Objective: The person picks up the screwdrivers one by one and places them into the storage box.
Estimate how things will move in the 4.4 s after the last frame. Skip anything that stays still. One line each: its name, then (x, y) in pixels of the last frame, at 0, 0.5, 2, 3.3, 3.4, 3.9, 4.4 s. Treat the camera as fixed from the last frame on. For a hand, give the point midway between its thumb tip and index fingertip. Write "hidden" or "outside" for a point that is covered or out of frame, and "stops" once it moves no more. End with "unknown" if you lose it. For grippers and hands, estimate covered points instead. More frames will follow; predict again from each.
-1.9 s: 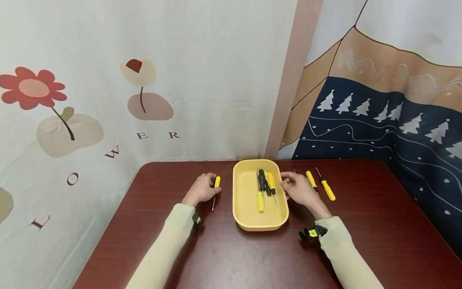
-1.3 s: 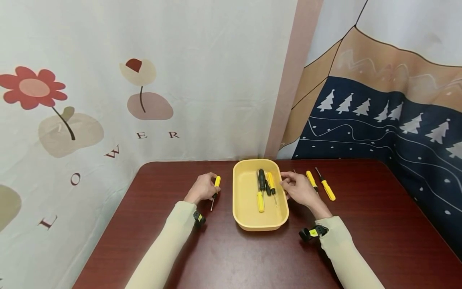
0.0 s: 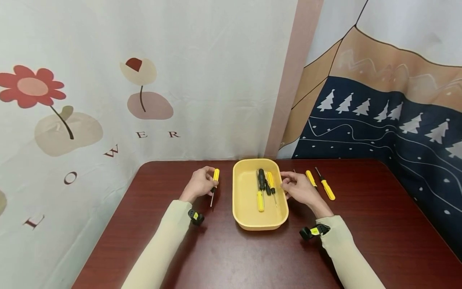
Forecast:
yellow and black screwdriver: (214, 185) (217, 181) (232, 176) (248, 178) (248, 178) (252, 182) (252, 183)
left hand: (211, 176) (213, 172) (228, 167) (243, 169) (243, 169) (246, 177) (245, 178)

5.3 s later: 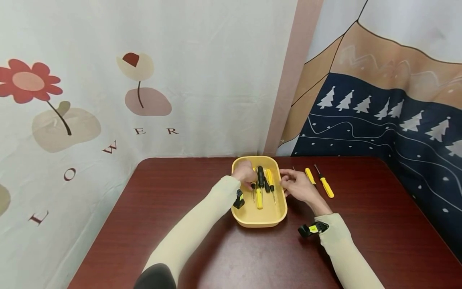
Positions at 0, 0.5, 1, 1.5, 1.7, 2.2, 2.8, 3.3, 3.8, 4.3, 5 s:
left hand: (247, 176) (247, 177) (247, 176) (248, 166) (249, 163) (239, 160) (224, 167) (227, 175) stops
right hand: (273, 176) (273, 176) (273, 176) (274, 176) (273, 176) (273, 176) (274, 176) (273, 176) (273, 176) (275, 177) (286, 172)

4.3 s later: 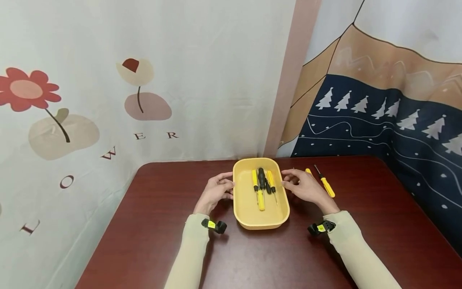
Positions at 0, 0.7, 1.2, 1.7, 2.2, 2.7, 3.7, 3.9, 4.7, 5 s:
yellow and black screwdriver: (326, 183) hidden hidden (325, 183) (325, 183) (325, 182) (320, 176) (318, 175) (305, 174) (299, 174)
right hand: (276, 178) (287, 173) (302, 171) (313, 173) (316, 177) (317, 178) (313, 171) (311, 170) (299, 169) (293, 169)

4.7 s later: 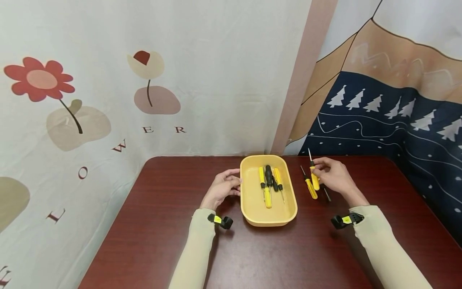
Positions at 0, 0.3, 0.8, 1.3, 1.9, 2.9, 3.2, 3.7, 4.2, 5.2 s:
yellow and black screwdriver: (314, 173) (308, 172) (300, 173) (291, 173) (279, 177) (264, 183) (260, 185) (253, 186) (250, 191) (247, 191)
right hand: (307, 167) (302, 167) (293, 167) (283, 168) (271, 170) (254, 179) (250, 180) (247, 184) (246, 187) (243, 187)

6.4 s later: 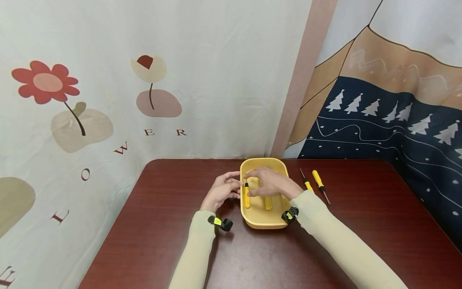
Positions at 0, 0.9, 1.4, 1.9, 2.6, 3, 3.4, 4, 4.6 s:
right hand: (239, 186) (254, 177) (265, 171) (279, 165) (296, 165) (306, 165) (309, 171) (310, 177) (313, 181)

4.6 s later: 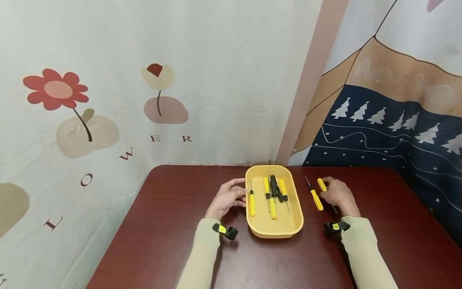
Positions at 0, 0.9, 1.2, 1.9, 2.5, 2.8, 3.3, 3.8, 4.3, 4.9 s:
yellow and black screwdriver: (326, 192) (321, 190) (320, 187) (318, 185) (313, 182) (312, 182) (308, 182) (298, 184) (292, 185) (285, 187)
right hand: (319, 189) (315, 184) (314, 180) (311, 177) (307, 174) (305, 174) (301, 172) (291, 175) (284, 177) (277, 179)

